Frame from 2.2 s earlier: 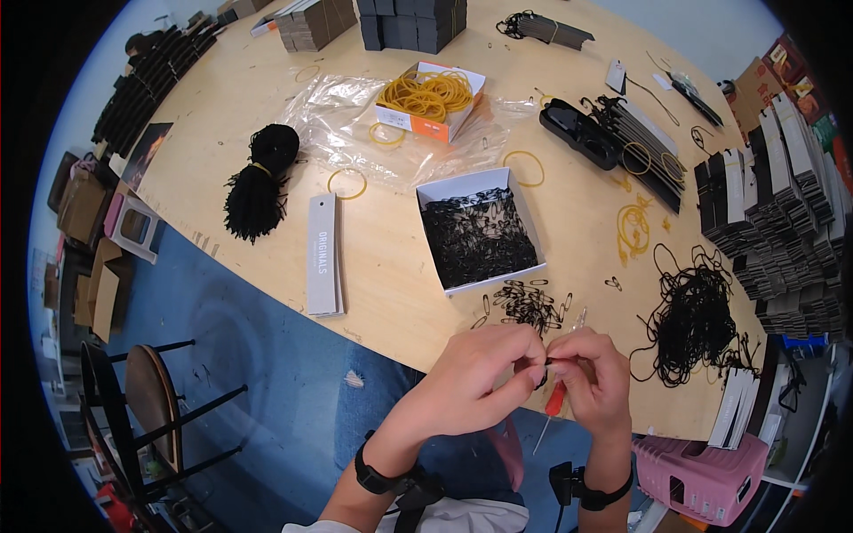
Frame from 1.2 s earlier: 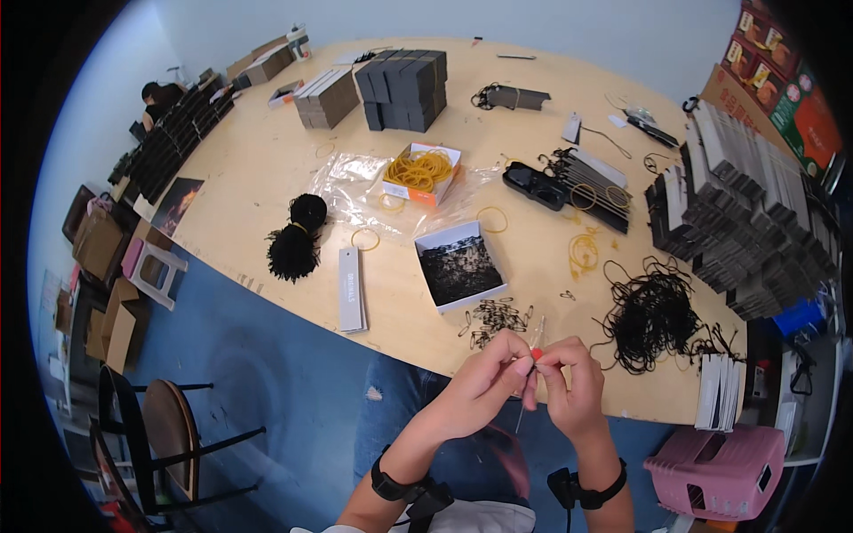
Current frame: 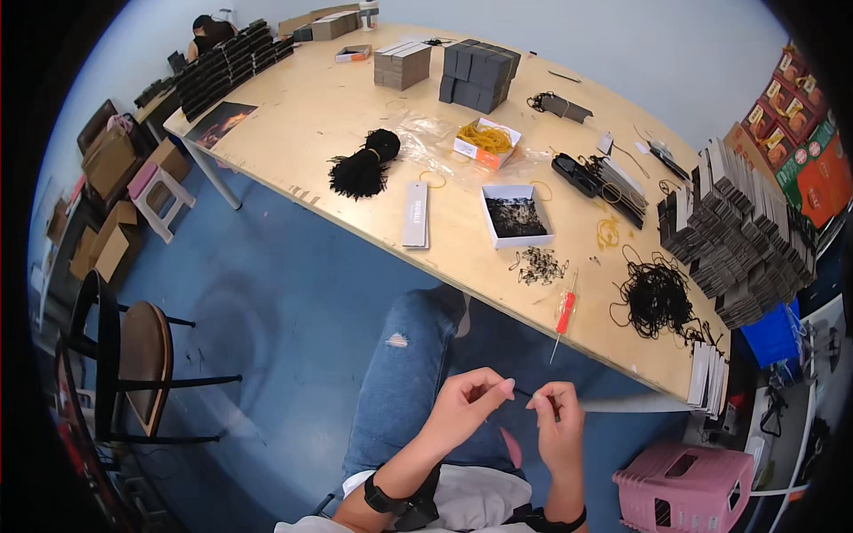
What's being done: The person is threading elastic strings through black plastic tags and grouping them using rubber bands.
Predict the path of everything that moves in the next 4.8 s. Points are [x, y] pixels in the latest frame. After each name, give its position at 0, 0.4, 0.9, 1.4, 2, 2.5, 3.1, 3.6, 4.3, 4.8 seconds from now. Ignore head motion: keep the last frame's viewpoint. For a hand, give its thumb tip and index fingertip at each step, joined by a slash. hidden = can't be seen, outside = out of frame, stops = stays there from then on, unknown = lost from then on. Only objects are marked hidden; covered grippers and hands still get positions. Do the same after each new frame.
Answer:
black elastic string loop with a small pin: [522, 393] [515, 402] [511, 410] [510, 419] [506, 406] [512, 402] [509, 397] [513, 395] stops
left hand: [512, 388]/[512, 395] [516, 407]/[519, 403] [512, 412]/[513, 412] [504, 415]/[509, 422] [510, 414]/[518, 410] [509, 403]/[510, 397] [510, 398]/[513, 399] [507, 388]/[513, 393] [512, 399]/[517, 396] [510, 397]/[520, 397]
right hand: [537, 397]/[539, 396] [534, 397]/[537, 396] [529, 406]/[532, 407] [519, 413]/[526, 413] [524, 410]/[525, 405] [528, 402]/[530, 400] [527, 398]/[525, 399] [526, 400]/[523, 390] [528, 399]/[531, 395] [522, 405]/[523, 385]

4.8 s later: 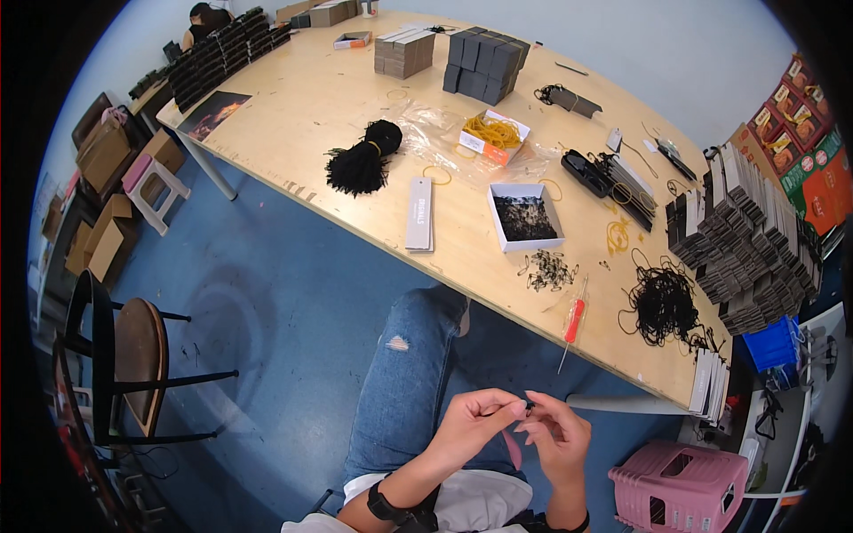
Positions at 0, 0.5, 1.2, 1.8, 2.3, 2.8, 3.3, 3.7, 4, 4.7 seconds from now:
black elastic string loop with a small pin: [525, 405] [522, 413] [522, 417] [533, 437] [521, 429] [510, 425] [503, 431] [509, 424] [509, 421] [507, 412]
left hand: [516, 408]/[526, 408] [525, 411]/[530, 413] [526, 416]/[519, 414] [531, 439]/[535, 433] [504, 416]/[517, 403] [496, 410]/[500, 391] [487, 406]/[493, 392] [489, 411]/[490, 396] [488, 408]/[489, 390] [479, 389]/[478, 378]
right hand: [528, 416]/[529, 396] [530, 420]/[529, 409] [530, 421]/[530, 414] [544, 440]/[550, 438] [543, 439]/[535, 421] [540, 441]/[523, 432] [530, 443]/[522, 434] [542, 431]/[537, 426] [543, 426]/[538, 425] [538, 420]/[535, 417]

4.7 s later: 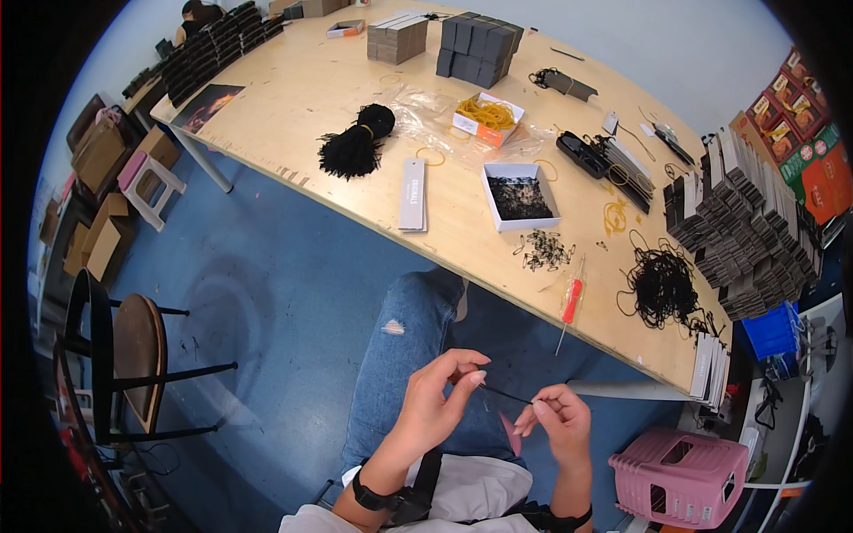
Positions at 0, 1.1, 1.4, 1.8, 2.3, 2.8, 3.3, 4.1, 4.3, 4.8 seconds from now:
black elastic string loop with a small pin: [505, 394] [506, 410] [499, 409] [503, 409] [510, 423] [507, 414] [515, 408] [495, 398] [493, 399] [483, 397]
left hand: [476, 371]/[475, 359] [492, 419]/[506, 394] [487, 415]/[501, 393] [480, 412]/[494, 391] [484, 432]/[491, 414] [478, 410]/[473, 389] [484, 393]/[477, 379] [473, 380]/[469, 371] [472, 378]/[468, 369] [476, 385]/[473, 376]
right hand: [537, 404]/[534, 400] [548, 397]/[547, 396] [535, 415]/[528, 409] [537, 412]/[534, 410] [546, 422]/[546, 421] [543, 423]/[543, 420] [546, 419]/[540, 414] [522, 414]/[518, 402] [515, 413]/[513, 405] [492, 399]/[491, 393]

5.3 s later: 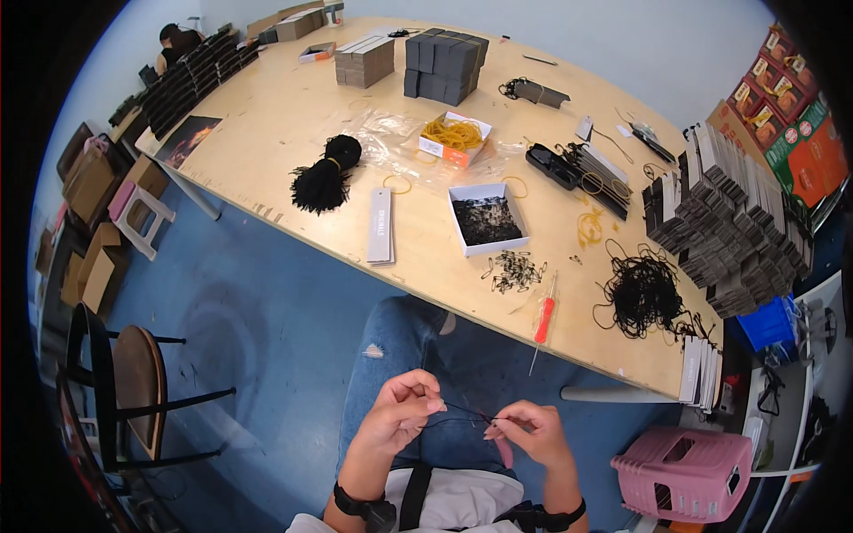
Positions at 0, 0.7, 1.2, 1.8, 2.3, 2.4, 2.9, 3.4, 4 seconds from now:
black elastic string loop with a small pin: [465, 414] [542, 384] hidden hidden hidden hidden hidden hidden hidden
rubber-banded bundle of black tags: [472, 57] [472, 57] [472, 57] [472, 57] [472, 57] [472, 57] [474, 58] [510, 65] [476, 314]
left hand: [435, 406]/[430, 392] [508, 378]/[517, 362] [525, 347]/[532, 331] [398, 249]/[374, 220] [402, 263]/[364, 227] [415, 263]/[376, 222] [415, 275]/[386, 229] [401, 272]/[380, 232] [419, 322]/[489, 315]
right hand: [499, 423]/[496, 421] [577, 391]/[577, 391] [605, 376]/[603, 376] [649, 277]/[657, 275] [521, 67]/[519, 43] [500, 67]/[499, 37] [456, 79]/[475, 45] [517, 71]/[526, 57] [517, 294]/[494, 250]

